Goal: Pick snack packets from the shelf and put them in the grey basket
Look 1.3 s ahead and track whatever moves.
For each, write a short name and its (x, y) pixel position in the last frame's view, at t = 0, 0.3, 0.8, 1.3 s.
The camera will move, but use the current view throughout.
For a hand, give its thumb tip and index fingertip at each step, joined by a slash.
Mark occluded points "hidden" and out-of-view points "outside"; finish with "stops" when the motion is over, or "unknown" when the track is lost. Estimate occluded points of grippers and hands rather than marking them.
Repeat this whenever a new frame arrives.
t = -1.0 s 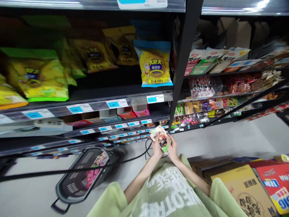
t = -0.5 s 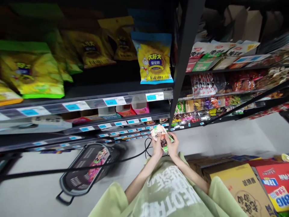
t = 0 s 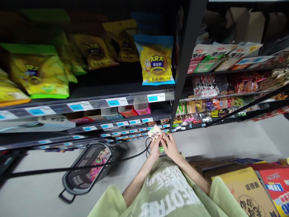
white and green snack packets: (157, 136) (168, 137) (170, 137) (175, 135)
right hand: (163, 140)/(162, 132) (167, 142)/(170, 135) (165, 140)/(168, 138) (172, 137)/(174, 135)

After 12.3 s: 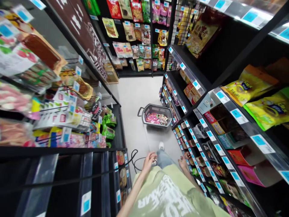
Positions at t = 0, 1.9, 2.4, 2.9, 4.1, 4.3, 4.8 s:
white and green snack packet: hidden (160, 117) (163, 118) (160, 116) (155, 110) (157, 117) (163, 159)
white and green snack packet: hidden (161, 117) (163, 119) (161, 117) (160, 117) (162, 127) (170, 180)
right hand: (180, 159)/(182, 158) (160, 117)/(163, 116) (164, 119)/(165, 120) (162, 116)/(162, 117) (160, 113)/(162, 117) (163, 123)/(165, 126) (170, 177)/(173, 178)

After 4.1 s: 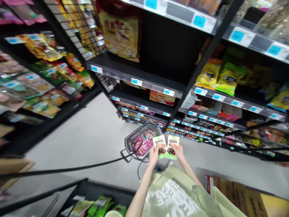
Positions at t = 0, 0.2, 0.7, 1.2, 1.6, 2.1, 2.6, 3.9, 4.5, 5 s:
white and green snack packet: (160, 146) (170, 149) (207, 168) (235, 169) (244, 157) (248, 152) (245, 154) (235, 138) (230, 133) hidden
white and green snack packet: (173, 146) (184, 151) (225, 173) (252, 183) (247, 159) (250, 153) (246, 153) (237, 138) (231, 133) hidden
left hand: (160, 144)/(161, 143) (171, 145)/(169, 144) (212, 171)/(204, 163) (238, 167)/(232, 165) (248, 157)/(241, 156) (254, 154)/(247, 151) (246, 154)/(244, 154) (233, 137)/(232, 137) (232, 136)/(231, 133) (230, 134)/(231, 132)
right hand: (171, 144)/(171, 143) (182, 148)/(183, 147) (225, 173)/(223, 169) (259, 185)/(251, 179) (247, 160)/(245, 159) (249, 155)/(251, 152) (249, 155)/(246, 152) (240, 139)/(237, 137) (236, 134)/(231, 130) (235, 132)/(230, 129)

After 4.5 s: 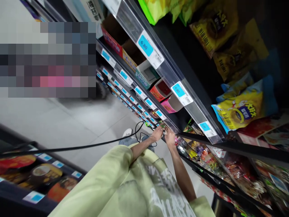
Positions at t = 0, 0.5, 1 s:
right hand: (168, 133)/(166, 127) (168, 131)/(167, 124) (163, 128)/(164, 125)

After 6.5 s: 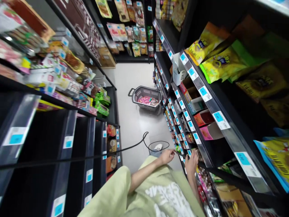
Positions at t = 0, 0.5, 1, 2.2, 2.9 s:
left hand: (172, 156)/(176, 153) (166, 156)/(169, 154) (134, 130)/(139, 130) (117, 81)/(120, 86) (127, 88)/(129, 91)
right hand: (188, 156)/(191, 150) (174, 159)/(171, 152) (146, 137)/(146, 133) (141, 96)/(142, 96) (141, 99)/(141, 100)

